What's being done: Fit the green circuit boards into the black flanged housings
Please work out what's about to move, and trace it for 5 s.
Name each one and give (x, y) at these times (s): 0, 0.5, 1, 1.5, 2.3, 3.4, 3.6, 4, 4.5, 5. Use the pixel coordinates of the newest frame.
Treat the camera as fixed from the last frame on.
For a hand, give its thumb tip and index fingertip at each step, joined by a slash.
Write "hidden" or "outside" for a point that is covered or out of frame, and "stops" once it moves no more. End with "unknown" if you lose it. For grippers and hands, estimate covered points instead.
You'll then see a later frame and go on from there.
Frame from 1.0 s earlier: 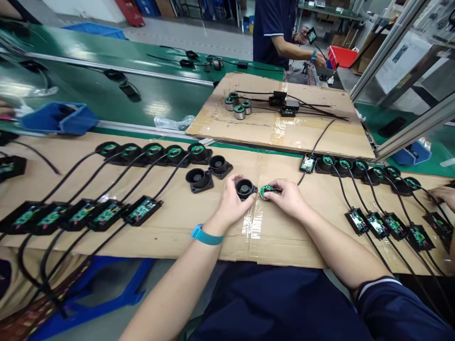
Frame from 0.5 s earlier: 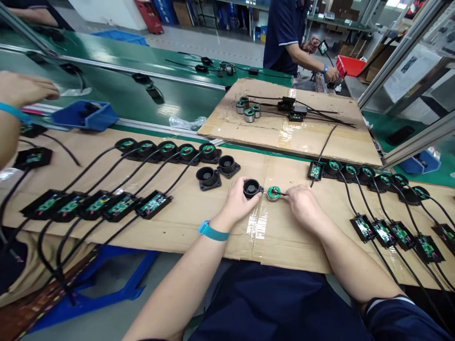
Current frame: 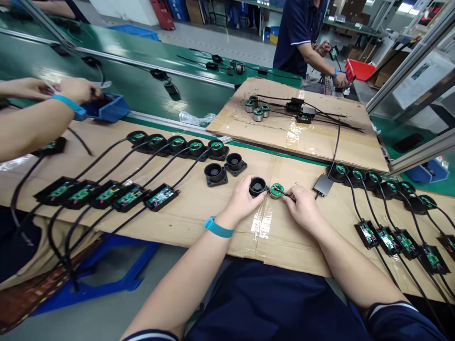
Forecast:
black flanged housing: (257, 187) (258, 185) (266, 193) (267, 194) (271, 194) (287, 188) (290, 188) (281, 188) (209, 144) (224, 155)
round green circuit board with cabled black box: (277, 190) (281, 188) (272, 191) (271, 191) (274, 191) (295, 185) (300, 186) (286, 184) (213, 136) (224, 151)
left hand: (264, 191)/(259, 180) (265, 191)/(260, 178) (271, 198)/(272, 184) (269, 197)/(272, 183) (282, 215)/(270, 174) (234, 180)/(232, 168) (268, 212)/(260, 191) (290, 245)/(276, 205) (263, 219)/(264, 213) (176, 201)/(171, 194)
right hand: (284, 196)/(286, 196) (279, 193)/(279, 181) (270, 200)/(273, 185) (271, 198)/(272, 186) (271, 198)/(270, 187) (286, 195)/(292, 180) (290, 196)/(297, 179) (276, 189)/(280, 179) (201, 149)/(210, 126) (221, 156)/(229, 149)

